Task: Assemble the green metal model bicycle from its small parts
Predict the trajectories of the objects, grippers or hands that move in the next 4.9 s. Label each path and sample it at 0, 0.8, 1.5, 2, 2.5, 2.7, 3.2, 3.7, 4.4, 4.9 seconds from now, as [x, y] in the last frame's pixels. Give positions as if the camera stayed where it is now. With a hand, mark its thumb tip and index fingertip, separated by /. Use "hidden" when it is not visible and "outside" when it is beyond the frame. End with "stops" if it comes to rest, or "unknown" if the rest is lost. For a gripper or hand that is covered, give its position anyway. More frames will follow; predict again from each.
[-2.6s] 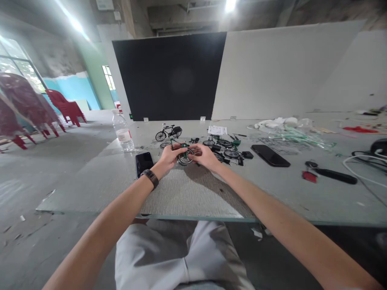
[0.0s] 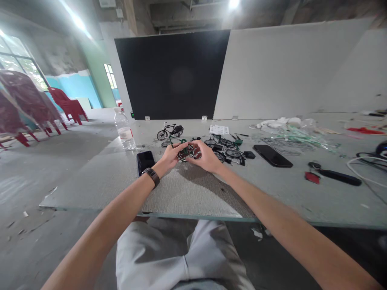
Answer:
green metal model bicycle: [183, 151] [183, 151] [182, 151] [182, 151] [176, 147] [177, 147] [174, 145] stops
left hand: [189, 142]/[188, 145] [191, 143]/[190, 148] [191, 143]/[190, 147] [190, 141]/[188, 145] [183, 138]/[180, 143] [183, 138]/[180, 143] [178, 136]/[175, 141] [176, 136]/[173, 140] [173, 134]/[169, 138] [177, 136]/[172, 139]
right hand: [185, 158]/[187, 145] [185, 157]/[188, 147] [185, 156]/[189, 149] [191, 148]/[189, 145] [187, 161]/[184, 161] [187, 162]/[185, 162] [184, 160]/[183, 157] [185, 159]/[187, 159] [181, 161]/[179, 160] [180, 162]/[181, 161]

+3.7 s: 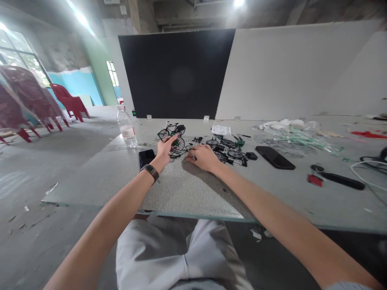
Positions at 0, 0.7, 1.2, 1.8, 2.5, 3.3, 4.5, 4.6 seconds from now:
small black screwdriver: [193, 157] [187, 159] [188, 158] [187, 157] [186, 157] [185, 152] stops
right hand: [187, 159]/[189, 158] [182, 160]/[180, 159] [182, 161]/[183, 161] [184, 160]/[184, 159] [181, 156]/[179, 158] stops

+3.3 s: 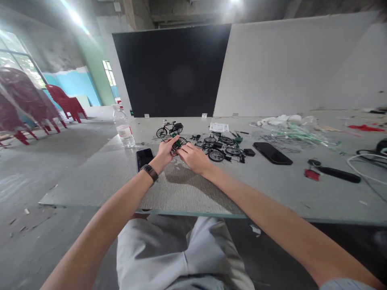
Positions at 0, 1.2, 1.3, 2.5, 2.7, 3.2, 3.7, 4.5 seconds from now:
right hand: [180, 154]/[179, 155] [182, 155]/[179, 156] [182, 155]/[179, 156] [180, 155]/[178, 156] [179, 156]/[177, 156] [178, 156]/[177, 157] [177, 159]/[176, 158] [176, 156]/[173, 150]

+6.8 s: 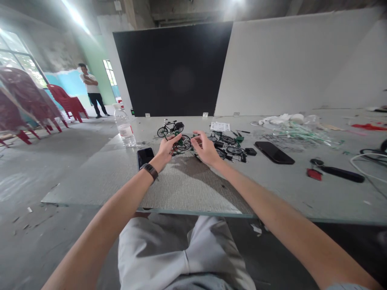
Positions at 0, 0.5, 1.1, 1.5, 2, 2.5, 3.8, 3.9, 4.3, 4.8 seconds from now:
left hand: [182, 134]/[180, 138] [185, 136]/[185, 140] [186, 136]/[185, 142] [187, 136]/[184, 142] [188, 138]/[185, 143] [190, 141]/[188, 142] [186, 138]/[181, 139] stops
right hand: [190, 141]/[190, 135] [187, 145]/[190, 140] [186, 149]/[192, 143] [186, 150]/[192, 144] [185, 149]/[192, 144] [187, 149]/[193, 143] [202, 152]/[200, 153] [205, 153]/[202, 154] [203, 159]/[205, 161] [196, 146]/[193, 145]

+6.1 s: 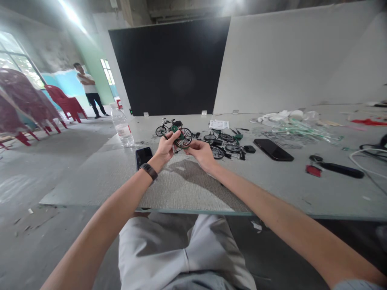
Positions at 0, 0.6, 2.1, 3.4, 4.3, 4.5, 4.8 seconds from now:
green metal model bicycle: [179, 136] [178, 135] [175, 134] [182, 143] stops
left hand: [181, 130]/[179, 136] [181, 130]/[180, 134] [179, 130]/[172, 137] [188, 136]/[184, 141] stops
right hand: [183, 148]/[185, 148] [183, 147]/[187, 147] [182, 147]/[193, 147] [188, 142]/[189, 136] [187, 144]/[189, 137] [191, 142]/[187, 136] [189, 145]/[186, 136]

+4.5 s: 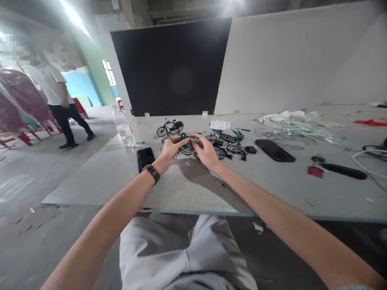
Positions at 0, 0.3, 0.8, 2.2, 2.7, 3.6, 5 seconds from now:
right hand: [192, 142]/[188, 136] [190, 145]/[187, 136] [187, 151]/[188, 138] [189, 149]/[190, 142] [189, 148]/[189, 140] [203, 151]/[200, 151] [204, 139]/[204, 140]

